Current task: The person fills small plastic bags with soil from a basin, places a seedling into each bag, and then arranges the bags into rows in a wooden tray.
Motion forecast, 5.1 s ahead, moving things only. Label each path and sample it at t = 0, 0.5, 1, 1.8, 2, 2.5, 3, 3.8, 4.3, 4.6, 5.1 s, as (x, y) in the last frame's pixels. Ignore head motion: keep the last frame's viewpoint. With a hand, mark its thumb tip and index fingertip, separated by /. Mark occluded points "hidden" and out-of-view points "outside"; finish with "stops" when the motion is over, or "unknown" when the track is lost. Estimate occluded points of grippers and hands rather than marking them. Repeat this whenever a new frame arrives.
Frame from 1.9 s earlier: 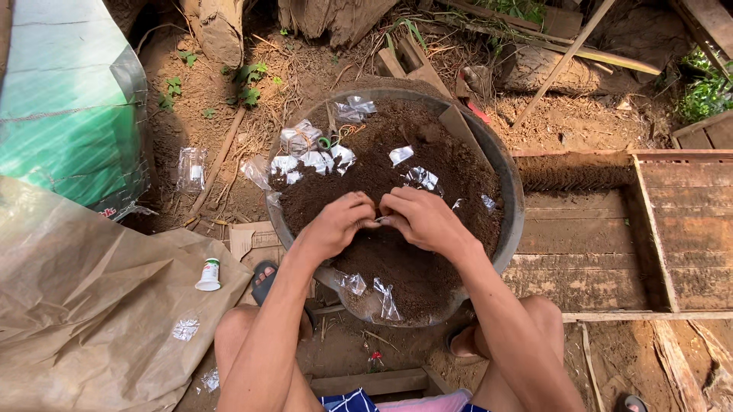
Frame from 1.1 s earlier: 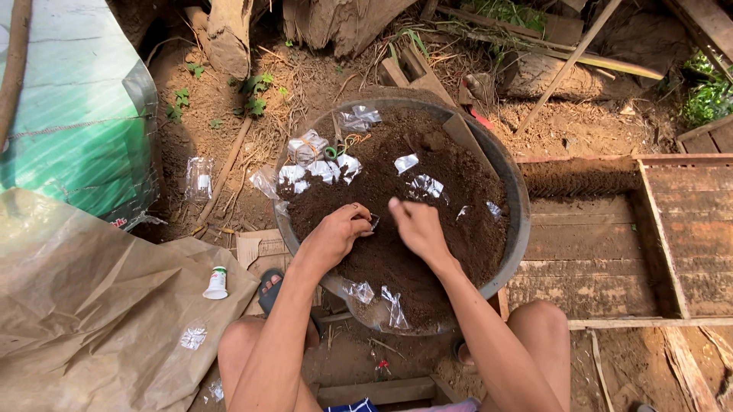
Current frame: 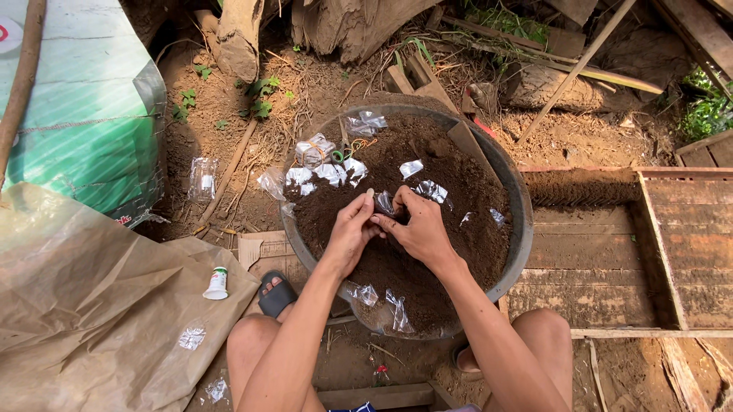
small clear plastic bag: (384, 204) (379, 204) (375, 202) (371, 212) (374, 215) (372, 213) (377, 212) (362, 203) (372, 213) (376, 212) (382, 204)
left hand: (369, 197)/(385, 199) (370, 196)/(385, 196) (359, 195)/(374, 190) (365, 193)/(382, 200) (370, 196)/(383, 202) (365, 197)/(381, 199) (366, 197)/(383, 195) (348, 187)/(371, 187) (354, 189)/(381, 200) (362, 196)/(378, 199) (369, 195)/(384, 189)
right hand: (377, 211)/(396, 210) (378, 203)/(375, 184) (396, 193)/(386, 189) (413, 155)/(418, 184) (387, 154)/(395, 183) (389, 173)/(382, 191) (378, 204)/(393, 203) (378, 239)/(379, 226) (427, 170)/(432, 200) (410, 164)/(404, 187) (383, 210)/(388, 205)

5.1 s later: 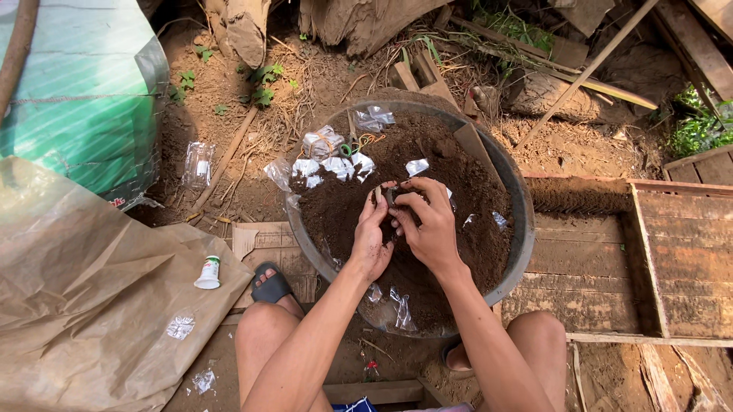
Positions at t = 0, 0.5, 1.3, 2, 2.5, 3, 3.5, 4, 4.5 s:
small clear plastic bag: (392, 201) (396, 214) (375, 203) (388, 214) (386, 208) (387, 204) (397, 210) (412, 205) (514, 195)
left hand: (378, 192)/(393, 187) (388, 191)/(407, 201) (355, 184)/(386, 186) (386, 195)/(398, 196) (378, 189)/(392, 189) (366, 189)/(389, 185) (373, 196)/(389, 187) (398, 196)/(406, 201) (426, 212)/(413, 201)
right hand: (393, 207)/(399, 203) (395, 225)/(411, 213) (391, 238)/(389, 234) (415, 150)/(422, 183) (389, 199)/(395, 198) (393, 206)/(413, 192) (382, 214)/(396, 193) (405, 211)/(419, 195) (497, 198)/(511, 190)

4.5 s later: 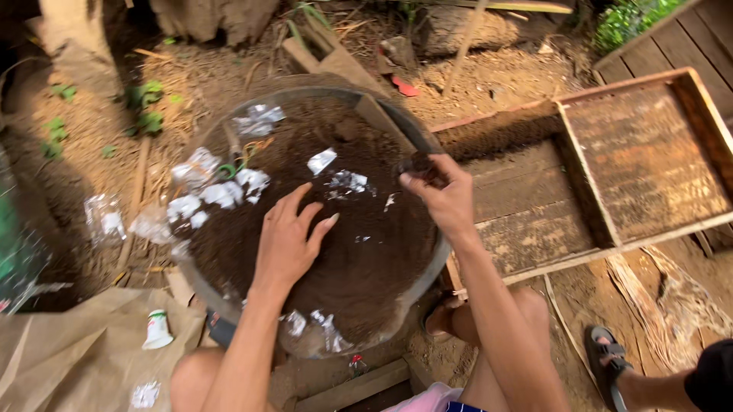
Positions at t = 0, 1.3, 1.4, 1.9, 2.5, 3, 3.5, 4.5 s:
small clear plastic bag: (419, 169) (450, 188) (450, 188) (446, 192) stops
left hand: (332, 217)/(319, 206) (318, 225)/(313, 215) (319, 226)/(313, 215) (321, 229)/(314, 219) (325, 232)/(315, 221) stops
right hand: (403, 177)/(416, 164) (442, 183)/(449, 173) (442, 181)/(449, 172) (436, 189)/(453, 169) (439, 183)/(451, 170) (435, 187)/(450, 167) (444, 185)/(452, 168) (443, 189)/(454, 167)

